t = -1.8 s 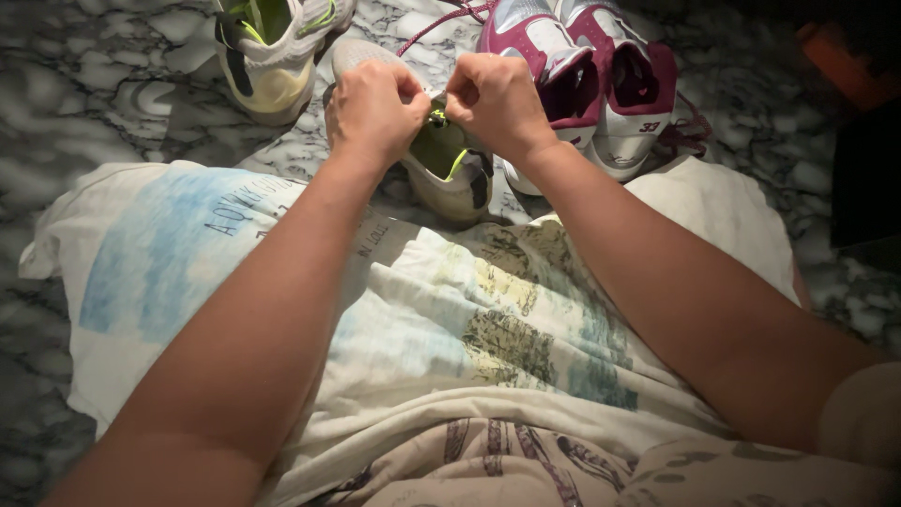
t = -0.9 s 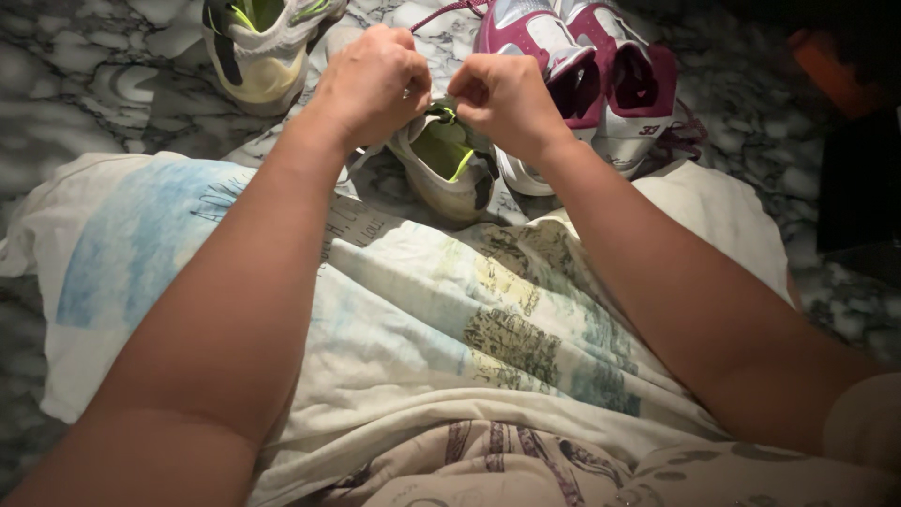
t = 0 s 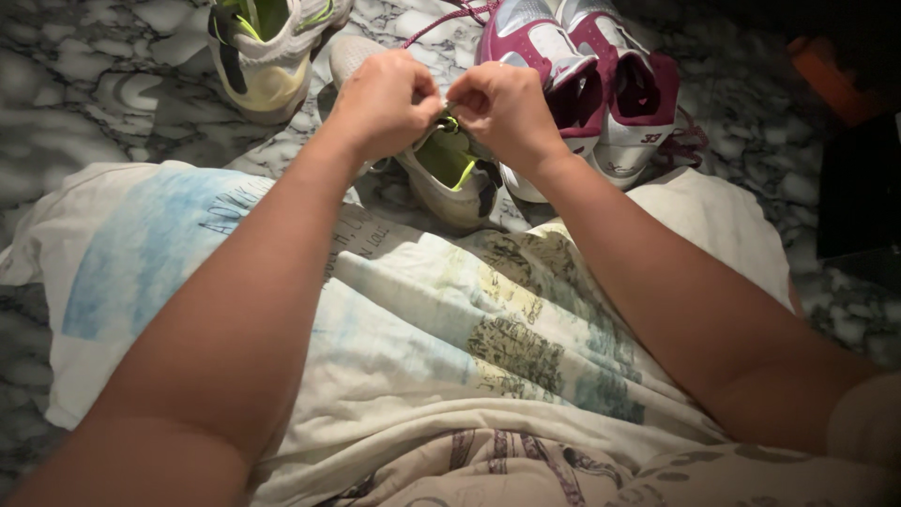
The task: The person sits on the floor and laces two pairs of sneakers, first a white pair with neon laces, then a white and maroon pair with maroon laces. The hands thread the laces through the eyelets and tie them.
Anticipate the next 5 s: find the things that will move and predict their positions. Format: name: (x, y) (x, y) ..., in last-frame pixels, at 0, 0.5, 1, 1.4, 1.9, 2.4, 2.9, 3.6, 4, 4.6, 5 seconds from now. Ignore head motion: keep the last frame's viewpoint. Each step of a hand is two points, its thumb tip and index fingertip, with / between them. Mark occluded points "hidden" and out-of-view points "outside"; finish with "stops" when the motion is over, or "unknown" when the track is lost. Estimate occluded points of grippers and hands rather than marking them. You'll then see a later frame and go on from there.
white shoelace: (443, 106) (440, 105) (439, 108) (440, 109) (437, 108) (441, 110) (444, 109) (442, 112) (429, 110) (424, 108) (420, 111)
left hand: (437, 104)/(427, 101) (430, 105)/(423, 104) (427, 106)/(421, 116) (423, 107)/(420, 113) (422, 99)/(418, 104) (431, 108)/(423, 112) (434, 109)/(419, 111) (435, 109)/(417, 113) (426, 94)/(417, 122) (422, 96)/(418, 125) (415, 102)/(415, 118)
right hand: (454, 109)/(451, 94) (454, 107)/(449, 93) (452, 112)/(451, 98) (451, 109)/(463, 102) (448, 113)/(464, 112) (448, 111)/(458, 104) (456, 114)/(451, 118) (457, 115)/(456, 125) (468, 113)/(468, 119) (451, 125)/(448, 127) (456, 118)/(457, 127)

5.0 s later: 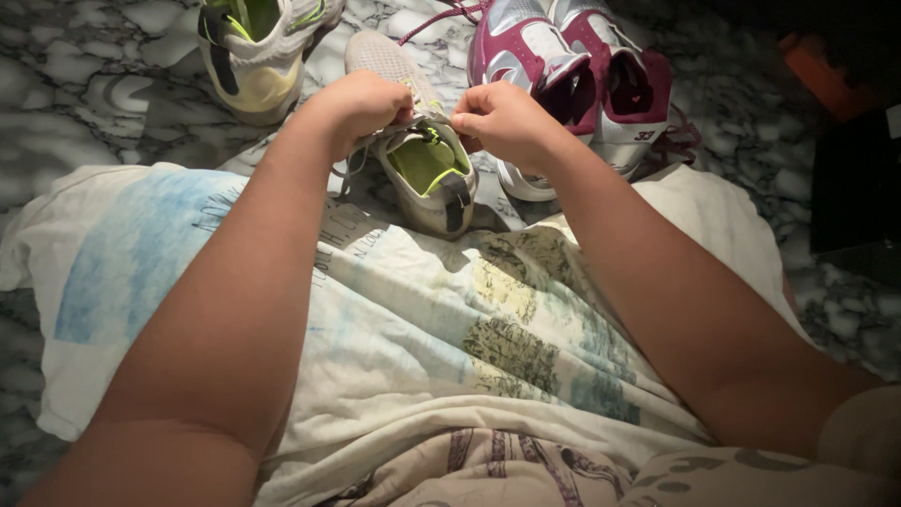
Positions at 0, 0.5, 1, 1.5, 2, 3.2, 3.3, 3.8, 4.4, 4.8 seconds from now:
left hand: (410, 105)/(409, 121) (411, 108)/(407, 124) (412, 108)/(408, 121) (414, 109)/(406, 120) (398, 95)/(395, 109) (403, 97)/(398, 113) (402, 92)/(397, 107) (430, 84)/(423, 102) (370, 6)/(380, 24) (402, 46)/(401, 49)
right hand: (450, 121)/(452, 130) (456, 117)/(455, 130) (465, 120)/(462, 127) (458, 128)/(454, 111) (455, 127)/(456, 119) (451, 139)/(452, 132) (458, 134)/(461, 131) (468, 133)/(473, 136) stops

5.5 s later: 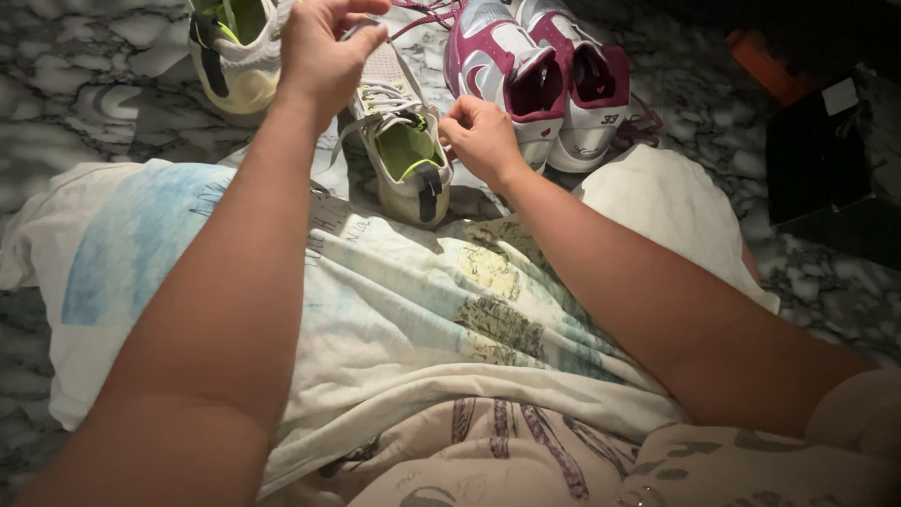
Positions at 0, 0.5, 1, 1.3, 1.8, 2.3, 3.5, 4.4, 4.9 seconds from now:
white shoelace: (387, 92) (395, 89) (395, 88) (397, 93) (407, 96) (417, 102) (426, 114) (425, 120) (417, 109)
left hand: (389, 32)/(389, 7) (382, 65)/(389, 54) (393, 55)/(381, 52) (389, 59)/(393, 56) (404, 73)/(398, 70) (411, 98)/(410, 87) (422, 104)/(417, 96) (405, 97)/(404, 92) (398, 87)/(397, 82)
right hand: (442, 122)/(444, 129) (442, 122)/(447, 131) (442, 121)/(446, 129) (442, 121)/(446, 128) (439, 121)/(443, 129) (438, 120)/(441, 128) (434, 126)/(436, 132) (459, 137)/(437, 132) (439, 115)/(433, 112)

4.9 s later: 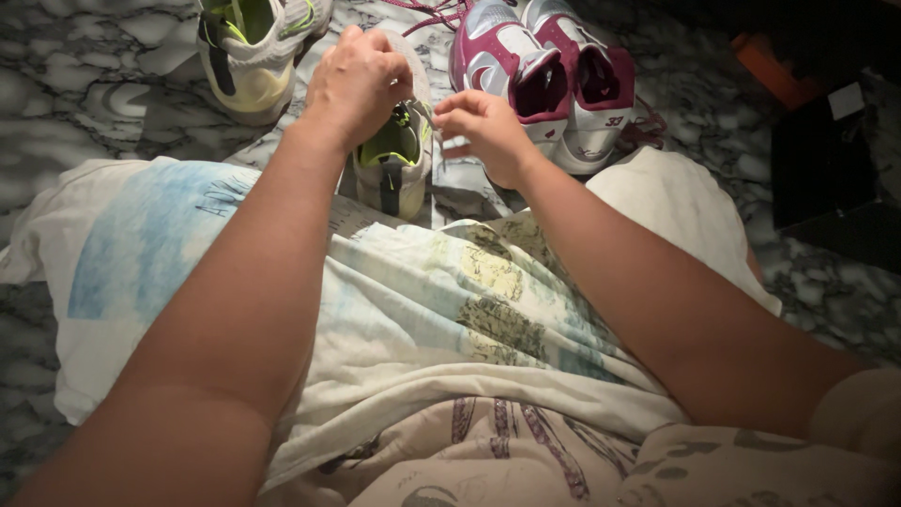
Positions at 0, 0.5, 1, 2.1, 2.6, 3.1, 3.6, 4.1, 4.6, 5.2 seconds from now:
white shoelace: (422, 111) (398, 90) (388, 80) (381, 82) (382, 83) (386, 89) (391, 100) (384, 100) stops
left hand: (404, 89)/(402, 84) (362, 48)/(385, 47) (346, 17)/outside (342, 64)/(340, 52) (350, 57)/(351, 46) (359, 55)/(366, 43) (365, 84)/(385, 66) (332, 87)/(344, 75) (328, 102)/(348, 98) (339, 113)/(335, 111)
right hand: (444, 117)/(438, 114) (428, 118)/(427, 126) (439, 117)/(436, 126) (434, 126)/(434, 133) (423, 134)/(420, 130) (435, 134)/(440, 139) (424, 143)/(429, 137) (448, 153)/(446, 137) (421, 128)/(423, 135) (428, 142)/(444, 137)

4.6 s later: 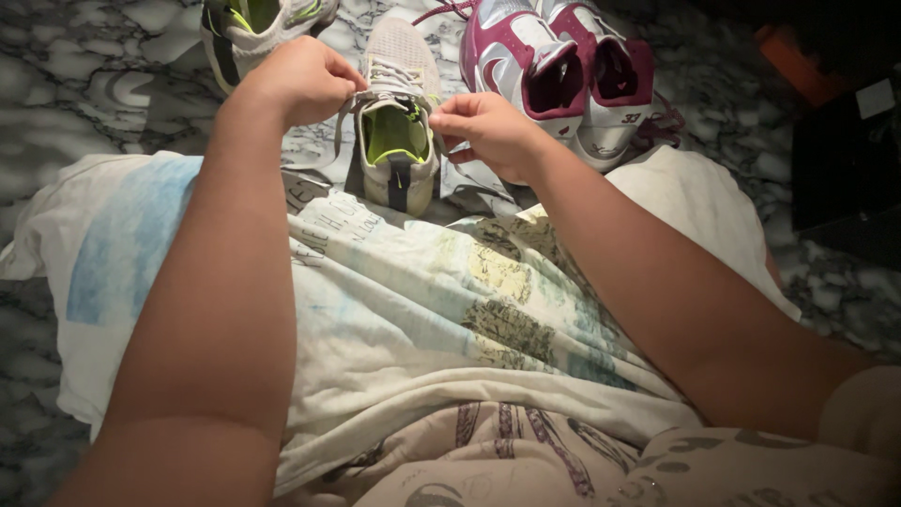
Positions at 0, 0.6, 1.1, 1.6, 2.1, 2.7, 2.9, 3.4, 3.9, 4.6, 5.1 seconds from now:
white shoelace: (394, 90) (395, 93) (391, 91) (391, 92) (394, 93) (400, 81) (399, 71) (399, 80) (411, 68) (411, 77) (410, 76)
left hand: (342, 92)/(362, 87) (352, 102)/(349, 101) (345, 93)/(347, 116) (344, 108)/(345, 119) (359, 94)/(360, 101) (383, 93)/(376, 82) (386, 86)/(376, 73) (396, 100)/(374, 85) (383, 66)/(368, 51) (375, 77)/(359, 56) (381, 79)/(370, 62)
right hand: (435, 119)/(437, 127) (443, 133)/(459, 129) (434, 136)/(447, 129) (440, 133)/(449, 126) (434, 120)/(439, 131) (420, 112)/(435, 98) (420, 107)/(435, 85) (417, 111)/(418, 88) (402, 119)/(413, 99) (417, 119)/(405, 110) (416, 90)/(413, 94)

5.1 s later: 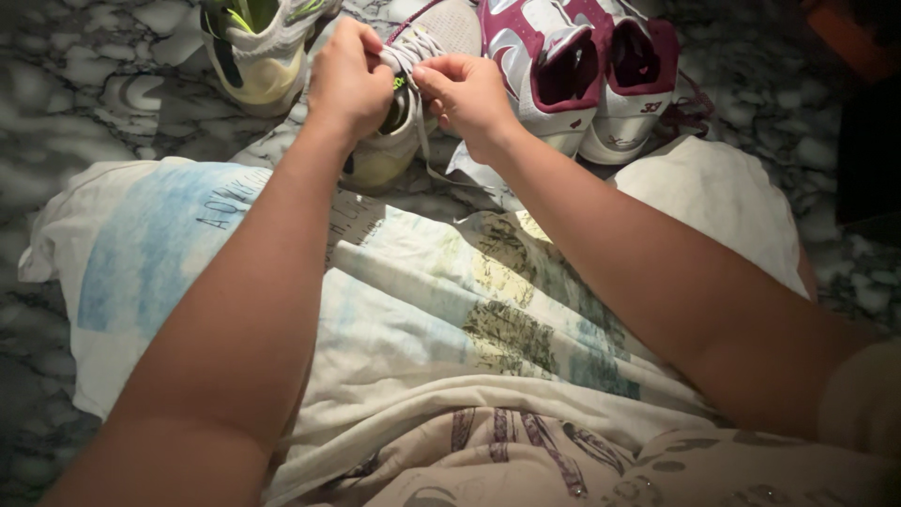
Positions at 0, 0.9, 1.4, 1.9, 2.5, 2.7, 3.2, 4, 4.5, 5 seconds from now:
white shoelace: (411, 58) (409, 60) (409, 53) (406, 59) (398, 57) (392, 51) (392, 42) (385, 45) (396, 48) (395, 31)
left hand: (380, 62)/(369, 43) (349, 71)/(337, 43) (347, 71)/(335, 45) (334, 82)/(322, 40) (374, 79)/(364, 67) (373, 76)/(362, 69) (359, 97)/(355, 49) (346, 65)/(342, 78) (358, 70)/(350, 77) outside
right hand: (417, 73)/(414, 77) (422, 79)/(427, 80) (391, 107)/(427, 76) (429, 103)/(448, 84) (430, 105)/(444, 82) (404, 96)/(427, 66) (430, 68)/(434, 64) (437, 59)/(432, 80) (461, 67)/(467, 59) (512, 11)/(520, 18)

